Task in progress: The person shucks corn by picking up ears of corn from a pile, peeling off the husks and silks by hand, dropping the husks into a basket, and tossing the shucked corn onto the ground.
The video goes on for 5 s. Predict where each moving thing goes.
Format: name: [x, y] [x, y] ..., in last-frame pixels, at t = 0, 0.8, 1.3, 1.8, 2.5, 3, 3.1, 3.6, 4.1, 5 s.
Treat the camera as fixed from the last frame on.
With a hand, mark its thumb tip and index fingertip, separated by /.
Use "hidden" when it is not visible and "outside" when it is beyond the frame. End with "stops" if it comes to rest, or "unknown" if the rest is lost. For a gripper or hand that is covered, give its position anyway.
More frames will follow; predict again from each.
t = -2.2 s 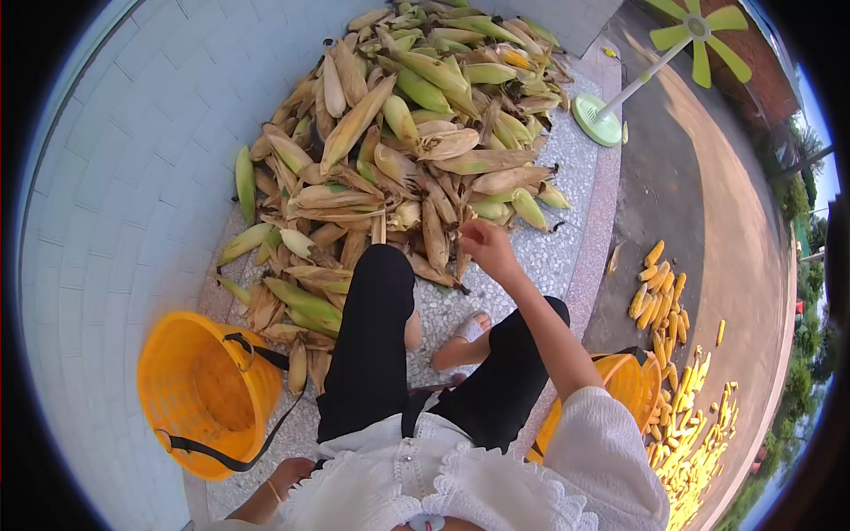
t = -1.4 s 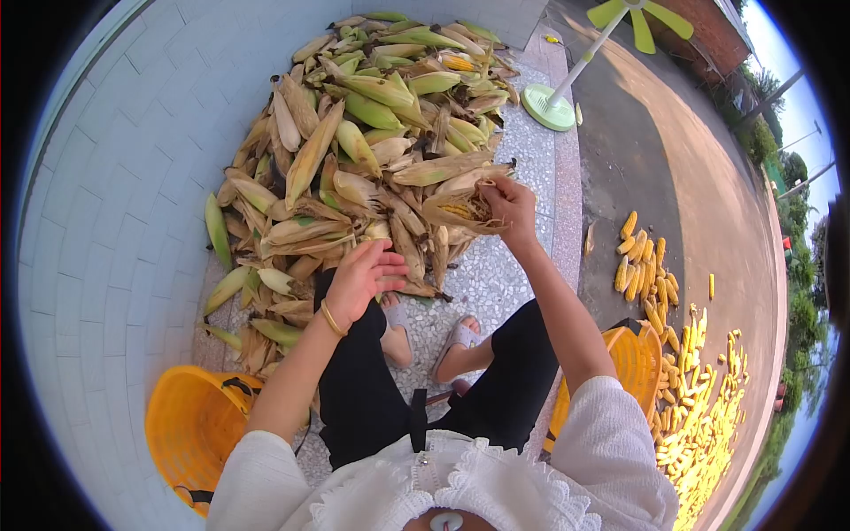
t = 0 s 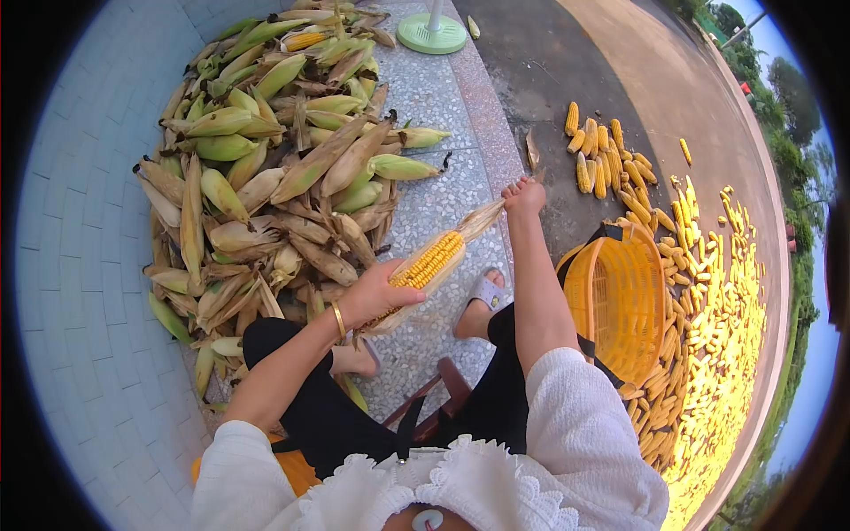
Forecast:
ear of corn with dry, partly open husk: [425, 264] [407, 271] [423, 254] [421, 265] [355, 229] [363, 260] [381, 268] [377, 259] [372, 249] [394, 279]
bunch of dry corn husks: hidden hidden hidden hidden hidden [468, 142] [492, 138] [507, 151] [402, 228] [482, 164]
left hand: [423, 297]/[420, 275] [423, 253]/[420, 233] [438, 227]/[437, 219] [452, 225]/[448, 229] [328, 179]/[340, 181] [350, 197]/[373, 198] [385, 219]/[401, 212] [371, 200]/[383, 205] [337, 183]/[362, 185] [406, 222]/[416, 226]
right hand: [533, 174]/[523, 175] [416, 166]/[408, 169] [465, 138]/[458, 149] [475, 143]/[469, 152] [382, 239]/[393, 227] [466, 146]/[451, 148] [492, 132]/[479, 137] [500, 156]/[491, 172] [388, 249]/[387, 241] [487, 150]/[474, 154]

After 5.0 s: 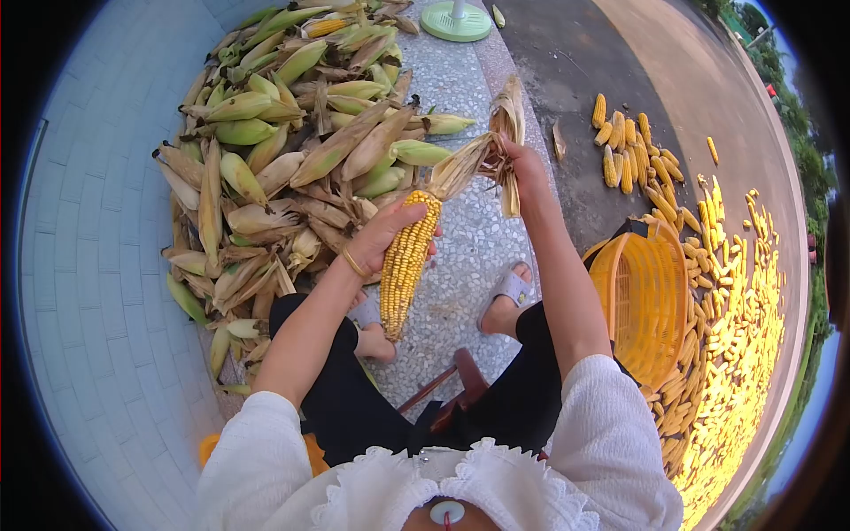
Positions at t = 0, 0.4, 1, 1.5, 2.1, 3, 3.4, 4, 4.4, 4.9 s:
ear of corn with dry, partly open husk: [408, 263] [398, 236] [409, 270] [421, 260] [388, 245] [407, 262] [368, 223] [456, 209] [517, 230] [716, 157]
bunch of dry corn husks: [502, 146] [448, 164] [466, 137] [469, 137] [583, 140] [624, 306] stops
left hand: [422, 205]/[433, 209] [380, 177]/[408, 196] [422, 195]/[453, 214] [457, 239]/[454, 200] [384, 180]/[414, 208] [397, 187]/[439, 204] [328, 174]/[361, 178] [425, 207]/[427, 219] [428, 246]/[423, 223] [427, 243]/[424, 228]
right hand: [509, 134]/[496, 138] [441, 169]/[443, 186] [447, 138]/[436, 140] [468, 143]/[469, 149] [581, 159]/[585, 159] [452, 171]/[445, 178] [456, 243]/[456, 240] [465, 211]/[449, 225] [521, 220]/[513, 236] [675, 153]/[663, 155]

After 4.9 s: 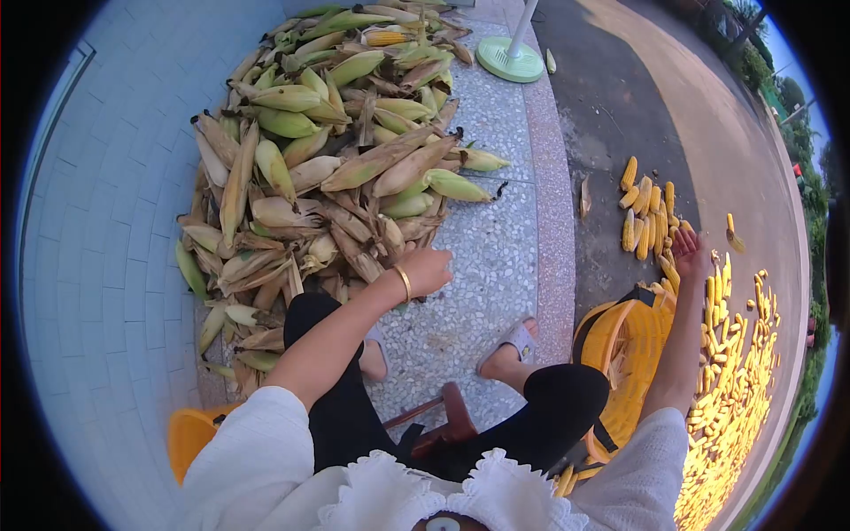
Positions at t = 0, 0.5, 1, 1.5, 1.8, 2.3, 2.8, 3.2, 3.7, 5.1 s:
ear of corn with tan husk and dark silk: [413, 166] [413, 166] [439, 221] [464, 278] [461, 280] [449, 278] [437, 259] [434, 269] [419, 238] [344, 238]
left hand: [445, 278]/[445, 262] [419, 274]/[425, 248] [420, 238]/[412, 192] [463, 277]/[470, 236] [471, 229]/[479, 221] [461, 220]/[468, 216] [459, 219]/[459, 216] [427, 196]/[434, 198] [415, 196]/[421, 194] [288, 161]/[293, 169]
right hand: [696, 231]/[685, 231] [446, 142]/[447, 150] [447, 184]/[448, 186] [493, 247]/[496, 251] [485, 235]/[490, 239] [487, 228]/[479, 230] [480, 229]/[473, 230] [458, 233]/[458, 234] [445, 241]/[447, 235] [446, 364]/[448, 356]

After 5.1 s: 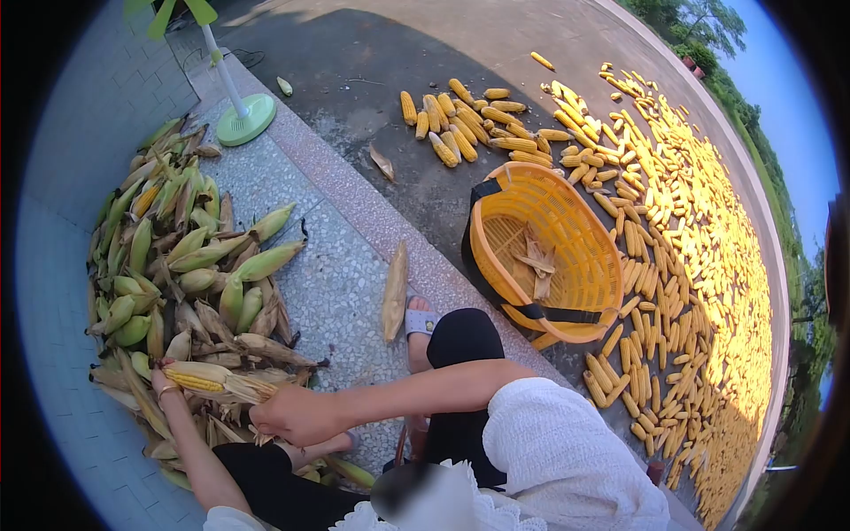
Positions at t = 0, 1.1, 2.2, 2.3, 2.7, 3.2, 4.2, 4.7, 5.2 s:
ear of corn with tan husk and dark silk: [207, 381] [245, 333] [207, 336] [195, 338] [172, 346] [192, 327] [279, 352] [413, 156] hidden
left hand: [151, 357]/[157, 360] [267, 358]/[256, 328] [203, 321]/[224, 314] [180, 323]/[202, 319] [159, 334]/[173, 332] [187, 313]/[182, 310] [265, 338]/[276, 332] [219, 320]/[232, 331] [226, 335]/[224, 324]
right hand: [264, 428]/[267, 421] [227, 306]/[238, 287] [206, 297]/[208, 318] [214, 326]/[219, 345] [253, 364]/[251, 338] [236, 365]/[236, 351] [330, 324]/[299, 288] [421, 164]/[437, 173] [383, 263]/[397, 258]

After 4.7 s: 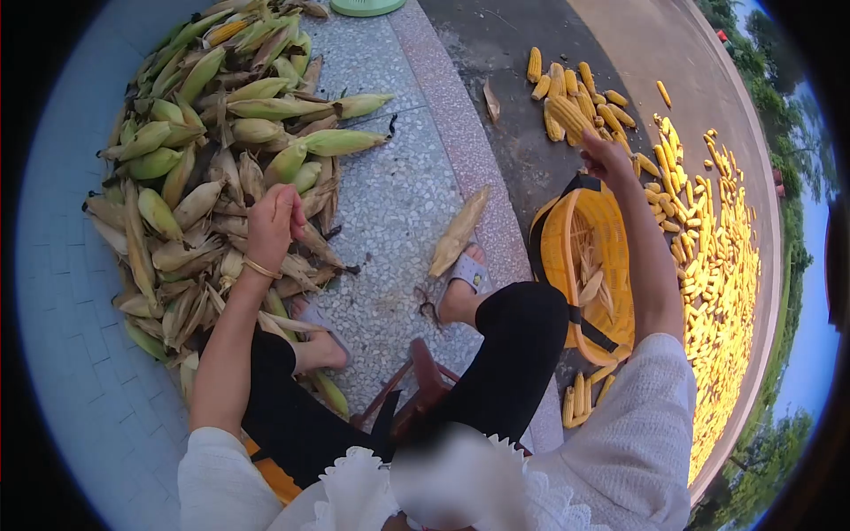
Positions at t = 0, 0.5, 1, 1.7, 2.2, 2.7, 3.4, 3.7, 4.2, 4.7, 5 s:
long ear of corn with pale tan husk: [460, 231] [453, 229] [410, 234] [322, 243] [321, 234] [319, 226] [317, 242] [271, 240] [210, 248] [262, 220] [260, 195]
left hand: [289, 188]/[298, 207] [287, 208]/[288, 194] [314, 213]/[311, 195] [339, 232]/[330, 189] [341, 232]/[327, 189] [325, 189]/[328, 170] [268, 148]/[286, 163] [196, 178]/[208, 185] [151, 224]/[159, 227] [172, 170]/[194, 178] [251, 177]/[238, 165]
right hand: [582, 136]/[586, 152] [467, 200]/[480, 201] [402, 232]/[420, 229] [332, 193]/[331, 187] [345, 186]/[343, 197] [338, 162]/[326, 169] [293, 172]/[288, 186] [311, 262]/[310, 277] [366, 290]/[367, 300] [307, 280]/[320, 250] [306, 267]/[323, 254]

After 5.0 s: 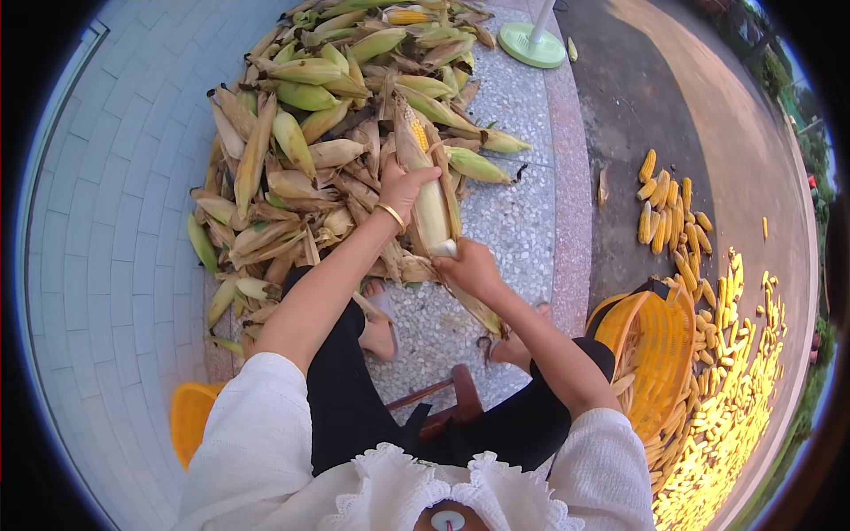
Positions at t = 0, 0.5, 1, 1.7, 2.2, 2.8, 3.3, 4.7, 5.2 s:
long ear of corn with pale tan husk: [425, 179] [400, 193] [461, 206] [492, 233] [430, 217] [381, 198] [430, 181] [501, 257] [496, 265]
left hand: [438, 162]/[420, 145] [404, 147]/[397, 152] [481, 224]/[467, 173] [492, 195]/[494, 187] [392, 139]/[397, 155] [339, 128]/[345, 145] [374, 134]/[398, 140] [515, 285]/[514, 233] [499, 225]/[514, 249]
right hand: [439, 258]/[453, 254] [420, 267]/[438, 270] [516, 188]/[524, 168] [528, 196]/[521, 197] [473, 208]/[472, 218] [483, 264]/[491, 234] [458, 255]/[465, 237] [594, 255]/[593, 243] [534, 212]/[535, 220]

